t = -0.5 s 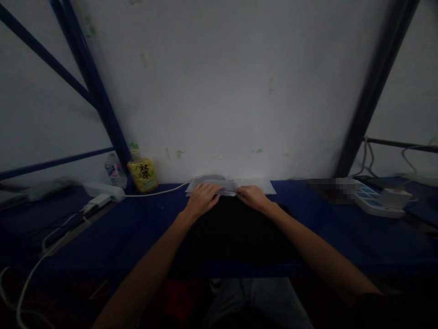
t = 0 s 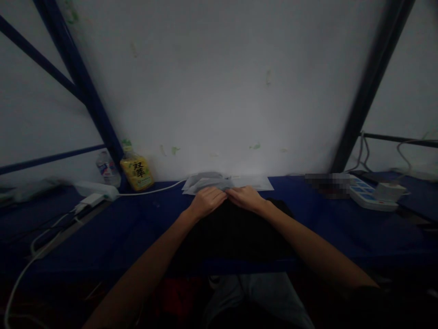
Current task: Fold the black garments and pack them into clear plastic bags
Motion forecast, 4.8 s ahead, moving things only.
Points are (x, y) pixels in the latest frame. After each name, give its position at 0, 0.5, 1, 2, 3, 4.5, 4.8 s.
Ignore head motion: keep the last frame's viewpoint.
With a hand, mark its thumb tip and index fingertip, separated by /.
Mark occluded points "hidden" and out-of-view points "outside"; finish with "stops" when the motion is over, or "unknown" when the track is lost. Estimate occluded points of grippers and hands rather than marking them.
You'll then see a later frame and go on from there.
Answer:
small black fabric piece: hidden hidden (223, 186) (228, 187) (245, 170) (216, 193) (224, 192)
left hand: (225, 199)/(226, 198) (216, 194)/(217, 193) (202, 188)/(202, 186) (208, 188)/(208, 188) (221, 179)/(225, 177) unknown
right hand: (230, 197)/(229, 196) (234, 192)/(230, 191) (244, 184)/(240, 182) (243, 187)/(236, 182) (260, 171)/(251, 161) (228, 209)/(211, 206) (238, 201)/(228, 198)

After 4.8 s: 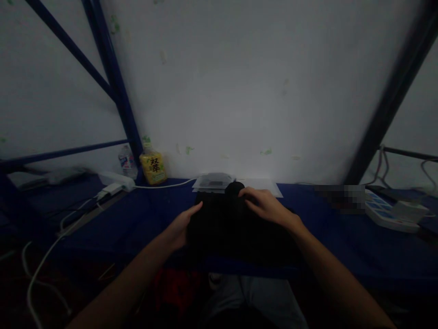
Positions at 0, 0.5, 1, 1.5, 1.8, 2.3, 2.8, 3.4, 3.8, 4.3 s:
large black garment: (234, 227) (235, 227) (235, 227) (236, 227) (238, 229) (236, 227) (237, 227) (239, 229) (241, 224) (247, 227)
left hand: (202, 205)/(214, 216) (203, 224)/(202, 205) (197, 252)/(206, 228) (193, 256)/(205, 241) (192, 256)/(204, 241) (196, 251)/(204, 241) (198, 241)/(201, 239) (218, 198)/(219, 188) (209, 247)/(212, 242) (207, 259)/(215, 244)
right hand: (247, 202)/(238, 198) (276, 225)/(268, 224) (278, 243)/(251, 237) (283, 240)/(262, 238) (301, 240)/(294, 241) (271, 238)/(264, 232) (278, 234)/(268, 224) (258, 199)/(249, 191) (257, 245)/(247, 229) (294, 216)/(289, 206)

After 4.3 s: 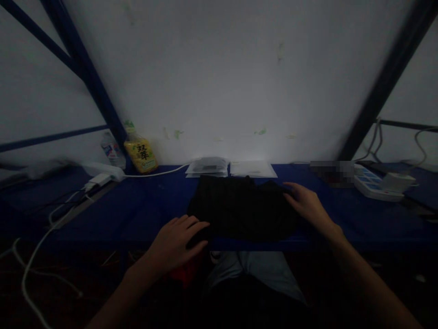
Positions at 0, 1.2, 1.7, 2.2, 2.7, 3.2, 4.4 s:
clear plastic bag with dark contents: (208, 165) (208, 165) (208, 165) (208, 165) (208, 165) (208, 165) (223, 169)
left hand: (202, 240)/(210, 226) (206, 243)/(215, 236) (211, 238)/(210, 224) (214, 241)/(220, 229) (212, 201)/(216, 190) (214, 202)/(218, 190) (218, 168)/(222, 164)
right hand: (286, 194)/(282, 185) (248, 236)/(239, 225) (247, 239)/(239, 226) (282, 197)/(280, 188) (269, 176)/(271, 180) (274, 179)/(272, 180) (235, 171)/(233, 163)

